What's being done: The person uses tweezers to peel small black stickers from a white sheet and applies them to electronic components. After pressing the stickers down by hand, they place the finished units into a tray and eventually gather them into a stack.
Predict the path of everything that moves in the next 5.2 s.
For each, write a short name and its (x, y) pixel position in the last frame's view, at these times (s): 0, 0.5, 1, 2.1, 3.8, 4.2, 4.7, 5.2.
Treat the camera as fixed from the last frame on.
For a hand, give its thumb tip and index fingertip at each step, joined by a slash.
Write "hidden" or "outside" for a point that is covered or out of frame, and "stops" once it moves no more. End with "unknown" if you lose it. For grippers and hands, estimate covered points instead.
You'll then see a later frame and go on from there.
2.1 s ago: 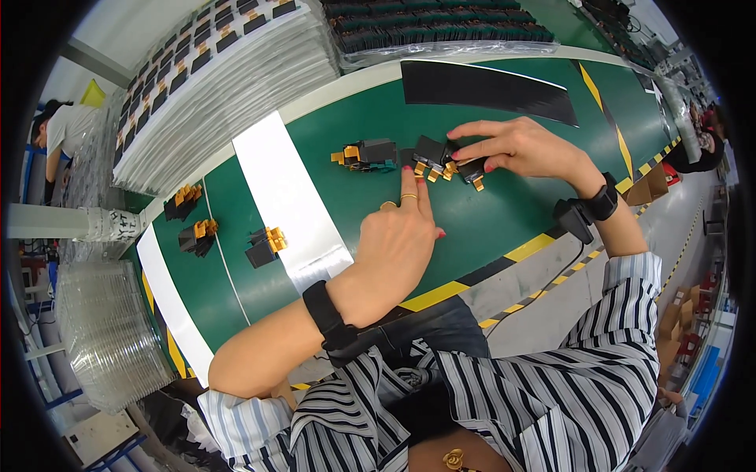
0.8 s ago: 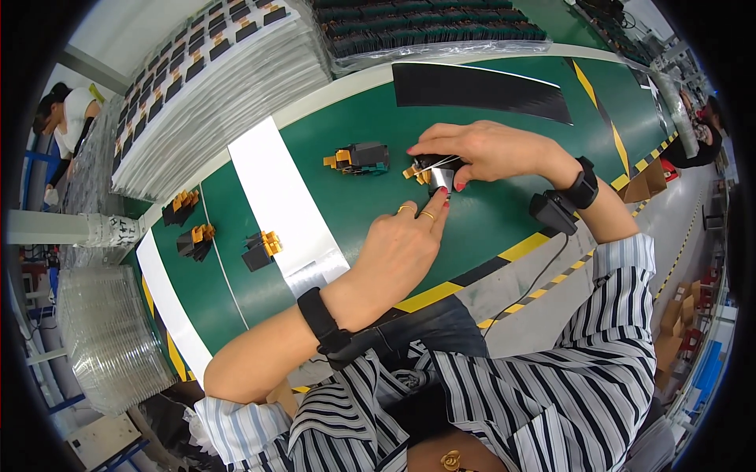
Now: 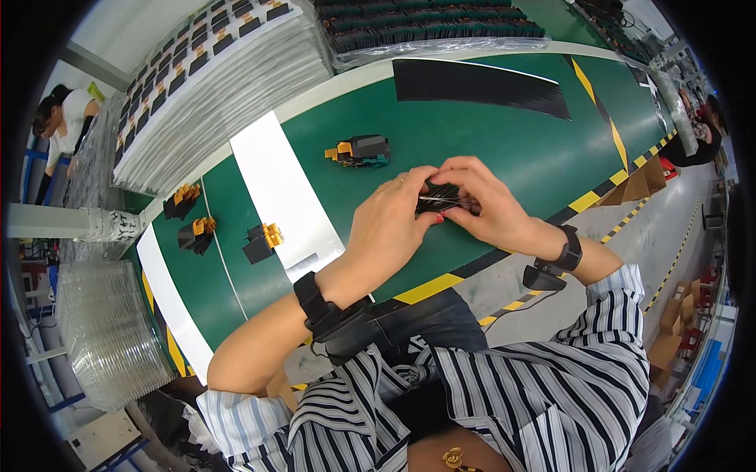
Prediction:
stack of black components with orange flex cables: (439, 197) (432, 189) (423, 195) (370, 139) (361, 147) (363, 148) (360, 135) (347, 128)
metal tweezers with yellow end: (441, 199) (458, 190) (449, 216) (390, 121) (467, 137) stops
left hand: (434, 214)/(430, 174) (426, 202)/(422, 183) (429, 201)/(421, 185) (375, 157)/(367, 126) (367, 165)/(356, 119) (352, 167)/(343, 133) (352, 141)/(337, 96) (346, 146)/(337, 100)
right hand: (447, 208)/(440, 188) (453, 196)/(454, 180) (454, 199)/(446, 187) (391, 140)/(388, 124) (396, 160)/(375, 141) (388, 170)/(360, 145) (382, 152)/(353, 113) (362, 134)/(348, 103)

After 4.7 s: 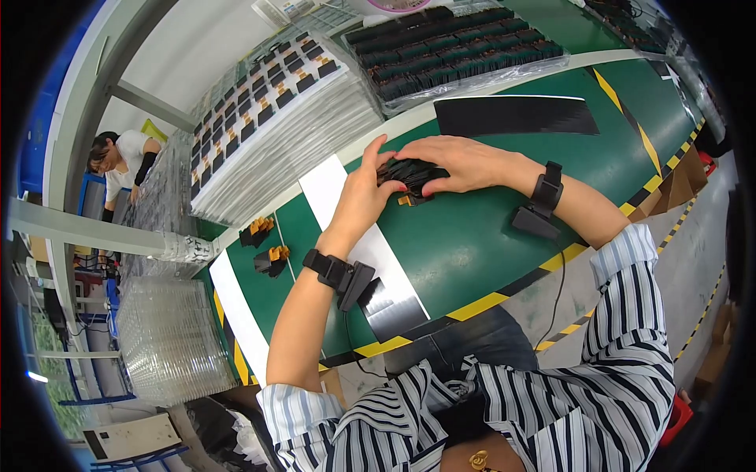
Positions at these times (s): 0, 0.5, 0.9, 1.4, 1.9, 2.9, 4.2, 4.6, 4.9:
stack of black components with orange flex cables: (410, 173) (399, 168) (400, 168) (399, 172) (407, 172) (408, 176) (392, 178) stops
small pile of black components with orange flex cables: (416, 197) (416, 197) (415, 200) (407, 183) hidden hidden hidden hidden hidden
left hand: (404, 179)/(387, 141) (400, 184)/(388, 144) (398, 180)/(387, 151) (407, 194)/(393, 150) (400, 196)/(394, 151) (352, 188)/(354, 172) (396, 193)/(379, 145) stops
right hand: (430, 187)/(402, 155) (412, 172)/(398, 146) (440, 211)/(426, 190) (426, 176)/(414, 160) (426, 189)/(406, 143) (420, 186)/(407, 164) (406, 196)/(385, 156) (405, 154)/(399, 135) (406, 171)/(390, 149)

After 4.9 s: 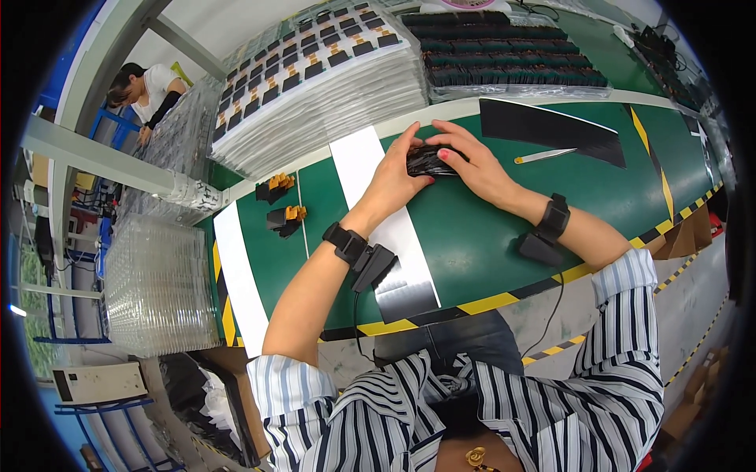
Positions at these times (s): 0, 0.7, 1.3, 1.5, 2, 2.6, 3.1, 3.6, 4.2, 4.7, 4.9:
left hand: (430, 179)/(418, 124) (435, 174)/(415, 112) (441, 183)/(421, 117) (443, 180)/(420, 114) (444, 191)/(423, 115) (441, 200)/(410, 117) (417, 211)/(404, 198) (427, 174)/(415, 144) (435, 177)/(423, 131) stops
right hand: (441, 158)/(430, 133) (441, 172)/(420, 140) (438, 158)/(430, 130) (437, 158)/(430, 133) (447, 175)/(437, 154) (433, 179)/(421, 149) (438, 177)/(427, 146) (443, 176)/(430, 146) (441, 146)/(428, 129) (433, 166)/(427, 128) (448, 139)/(432, 133)

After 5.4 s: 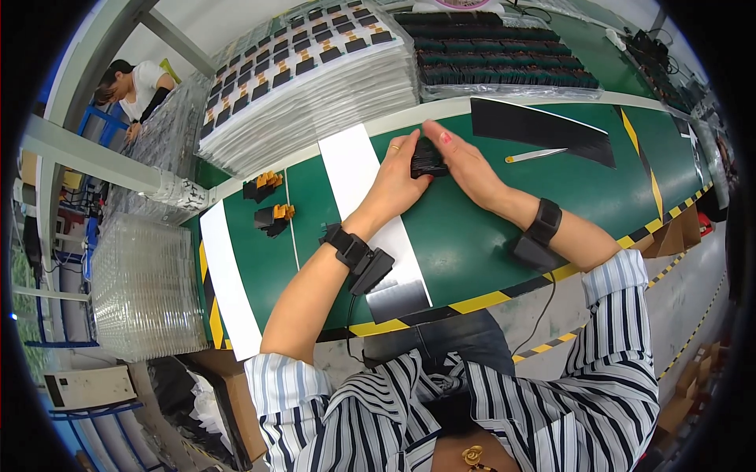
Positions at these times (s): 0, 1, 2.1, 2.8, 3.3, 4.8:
stack of black components with orange flex cables: (428, 158) (422, 160) (427, 159) (418, 155) (486, 97) (519, 24)
left hand: (429, 177)/(420, 130) (431, 178)/(414, 123) (430, 177)/(404, 116) (411, 167)/(384, 111) (422, 245)/(420, 178) (383, 356)/(398, 333)
right hand: (447, 135)/(433, 123) (428, 182)/(417, 155) (437, 171)/(422, 131) (432, 175)/(409, 137) (488, 120)/(490, 63) (513, 27)/(528, 24)

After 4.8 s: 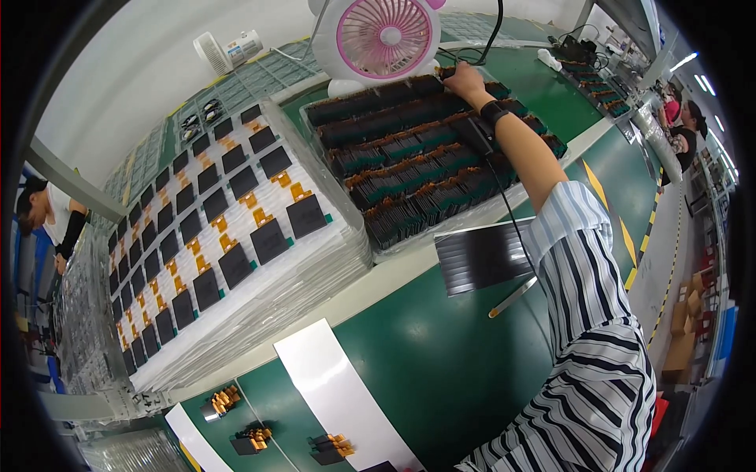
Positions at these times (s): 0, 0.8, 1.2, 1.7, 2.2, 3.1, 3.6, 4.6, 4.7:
metal tweezers with yellow end: (514, 296) (514, 296) (514, 296) (514, 296) (514, 296) (513, 285) (508, 314) (434, 399) (434, 399)
left hand: outside/(405, 465) outside/(403, 457) outside/(401, 454) (404, 471)/(400, 448) (402, 464)/(398, 442) outside/(409, 470) outside/(398, 468) (413, 468)/(402, 460) (413, 469)/(402, 460)
right hand: (443, 80)/(458, 71) (436, 68)/(458, 76) (436, 71)/(457, 66) (431, 73)/(443, 71) (441, 68)/(452, 71) (538, 315)/(520, 296) (511, 335)/(502, 324) (427, 405)/(418, 402) (428, 404)/(418, 401)

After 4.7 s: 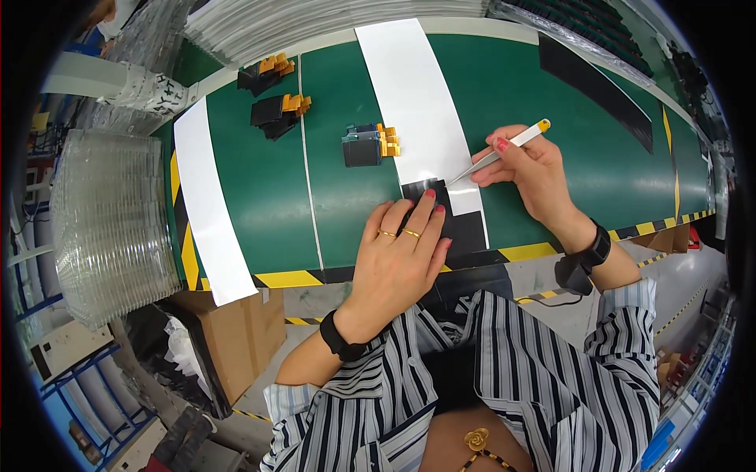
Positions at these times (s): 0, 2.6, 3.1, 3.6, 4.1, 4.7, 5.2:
metal tweezers with yellow end: (502, 150) (523, 99) (555, 92) (503, 112) (503, 116) (504, 111) (499, 111)
single black component with orange flex cable: (364, 149) hidden (446, 117) (449, 115) (458, 127) (465, 122) (458, 118)
small black sticker strip: (445, 190) (457, 117) (460, 121) (452, 104) (461, 115) (456, 101) (455, 102)
right hand: (502, 138)/(489, 138) (548, 89)/(543, 83) (560, 82)/(549, 62) (480, 118)/(475, 120) (483, 120)/(478, 119) (486, 108)/(479, 111) (485, 109)/(478, 114)

